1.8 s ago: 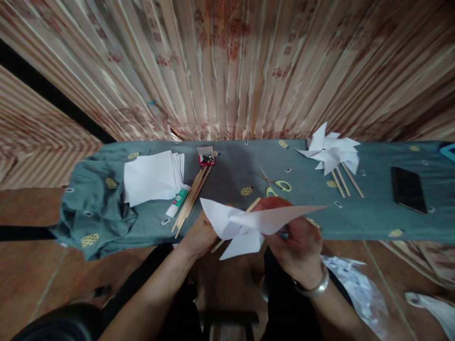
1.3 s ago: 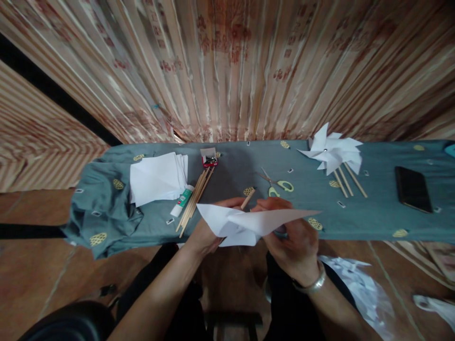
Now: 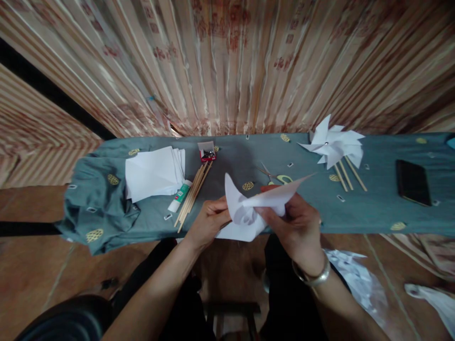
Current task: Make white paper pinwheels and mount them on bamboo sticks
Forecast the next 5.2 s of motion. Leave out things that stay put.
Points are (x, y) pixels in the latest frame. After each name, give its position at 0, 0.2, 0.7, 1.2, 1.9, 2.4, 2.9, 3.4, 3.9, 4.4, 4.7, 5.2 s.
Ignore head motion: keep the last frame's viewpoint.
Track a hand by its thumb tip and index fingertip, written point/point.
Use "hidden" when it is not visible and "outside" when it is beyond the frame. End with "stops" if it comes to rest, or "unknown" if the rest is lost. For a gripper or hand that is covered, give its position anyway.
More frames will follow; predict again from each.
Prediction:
white paper pinwheel: (246, 210) (246, 206) (241, 206) (233, 202) (230, 201) (238, 193) (251, 181) (250, 180) (241, 169) (230, 152) (227, 149) (230, 152)
bamboo stick: hidden hidden hidden (206, 253) (207, 249) (216, 235) (234, 216) (234, 214) (228, 205) (223, 192) (224, 188) (227, 189)
left hand: (244, 215)/(241, 212) (242, 213)/(242, 213) (240, 216)/(240, 214) (232, 212)/(233, 207) (230, 214)/(233, 209) (236, 217)/(235, 210) (239, 222)/(236, 215) (238, 221)/(236, 213) (232, 211)/(230, 204) (228, 199)/(226, 192) (229, 196)/(226, 189) (232, 198)/(229, 192)
right hand: (259, 207)/(261, 196) (254, 202)/(257, 195) (244, 204)/(247, 194) (235, 200)/(238, 194) (231, 199)/(235, 192) (240, 190)/(244, 184) (254, 181)/(256, 175) (254, 179)/(254, 177) (263, 176)/(258, 173) (249, 183)/(248, 180) (228, 205)/(230, 209) (219, 219)/(224, 224)

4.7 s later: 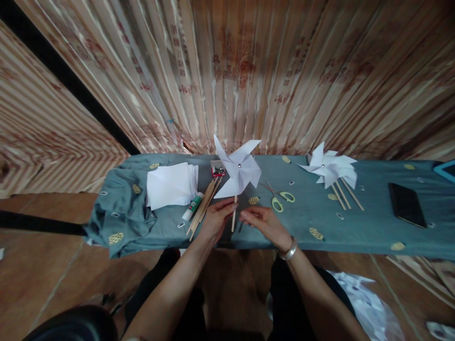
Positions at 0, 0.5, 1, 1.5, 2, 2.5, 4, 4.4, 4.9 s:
white paper pinwheel: (240, 167) (242, 169) (247, 168) (256, 172) (257, 173) (258, 175) (266, 180) (263, 177) (260, 175)
bamboo stick: (236, 199) (238, 200) (242, 198) (248, 204) (249, 202) (250, 200) (249, 221) (250, 215) (250, 207)
left hand: (241, 206)/(237, 201) (243, 207)/(240, 203) (246, 212)/(243, 207) (252, 218)/(248, 212) (251, 218)/(247, 212) (252, 218)/(248, 212) (254, 224)/(251, 219) (253, 222)/(251, 218) (251, 220)/(249, 215)
right hand: (240, 213)/(240, 219) (232, 225)/(235, 232) (234, 223)/(237, 231) (274, 189)/(277, 184) (265, 194)/(270, 188) (262, 198)/(264, 193) (288, 184)/(294, 179) (284, 186)/(288, 182) (278, 191)/(282, 186)

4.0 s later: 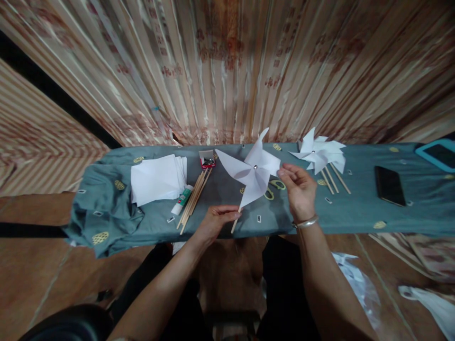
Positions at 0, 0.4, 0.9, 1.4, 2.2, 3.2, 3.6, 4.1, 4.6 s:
white paper pinwheel: (255, 169) (252, 166) (248, 164) (246, 162) (244, 162) (247, 162) (247, 162) (242, 159) (245, 161)
bamboo stick: (239, 211) (239, 205) (239, 197) (238, 194) (238, 190) stops
left hand: (243, 215)/(241, 209) (242, 213)/(240, 208) (240, 211)/(238, 206) stops
right hand: (277, 172)/(283, 167) (274, 174)/(278, 170) (267, 179)/(271, 175) (263, 182)/(266, 178) (254, 187)/(259, 186) (247, 192)/(251, 187) (246, 193)/(249, 189) (271, 179)/(262, 187) (258, 186)/(259, 181)

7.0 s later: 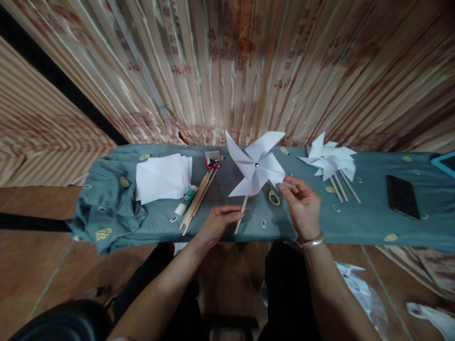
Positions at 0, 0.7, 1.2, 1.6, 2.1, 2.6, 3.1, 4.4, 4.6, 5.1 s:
white paper pinwheel: (256, 165) (256, 165) (257, 165) (257, 166) (258, 166) (258, 167) (258, 169) (248, 195) stops
bamboo stick: (245, 200) (246, 196) (247, 195) (247, 194) (247, 195) (243, 209) (243, 208) (243, 194) (241, 195) (234, 190)
left hand: (248, 215)/(246, 210) (247, 214)/(245, 209) (248, 214)/(246, 208) (248, 213)/(246, 209) (247, 214)/(246, 209) (248, 213)/(246, 208) (248, 214)/(246, 208) (245, 211)/(244, 207) (243, 211)/(242, 207) (236, 204)/(234, 201)
right hand: (277, 185)/(283, 179) (268, 189)/(271, 185) (264, 191)/(266, 186) (265, 191)/(267, 186) (266, 191)/(267, 187) (261, 193)/(263, 187) (258, 195)/(260, 189) (264, 191)/(265, 187) (270, 189)/(270, 186) (262, 192)/(261, 184)

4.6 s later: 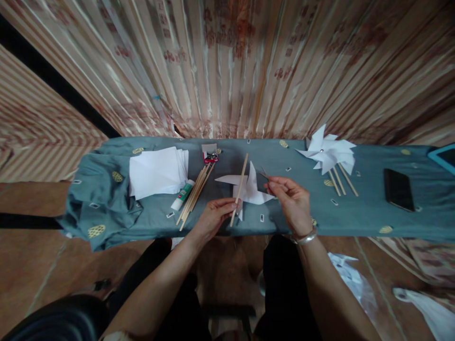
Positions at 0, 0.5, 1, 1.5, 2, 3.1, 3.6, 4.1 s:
white paper pinwheel: (247, 189) (247, 189) (243, 188) (244, 187) (243, 187) (241, 185) (239, 182) (237, 182)
bamboo stick: (239, 189) (232, 184) (232, 175) (243, 174) (247, 176) (248, 177) (226, 161) (222, 162)
left hand: (241, 206)/(239, 202) (233, 199)/(231, 195) (230, 196)/(232, 189) (234, 189)/(236, 188) (236, 188)/(236, 191) (234, 189)/(234, 192) (234, 184)/(232, 186) (235, 183)/(231, 187)
right hand: (269, 183)/(269, 180) (260, 186)/(259, 178) (255, 184)/(256, 178) (254, 184)/(256, 178) (253, 184)/(253, 180) (254, 182)/(252, 180) (264, 175)/(254, 176) (249, 189)/(251, 174)

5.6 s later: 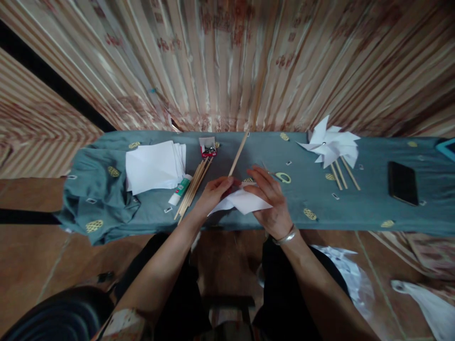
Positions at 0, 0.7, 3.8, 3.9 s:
white paper pinwheel: (242, 200) (276, 195) (274, 190) (274, 190)
bamboo stick: (237, 157) (251, 179) (237, 202) (239, 200)
left hand: (236, 180)/(239, 185) (234, 200)/(234, 205) (235, 204)/(236, 214) (235, 204)/(235, 214)
right hand: (248, 198)/(241, 192) (286, 194)/(279, 184) (279, 192)/(276, 187) (278, 193)/(274, 186)

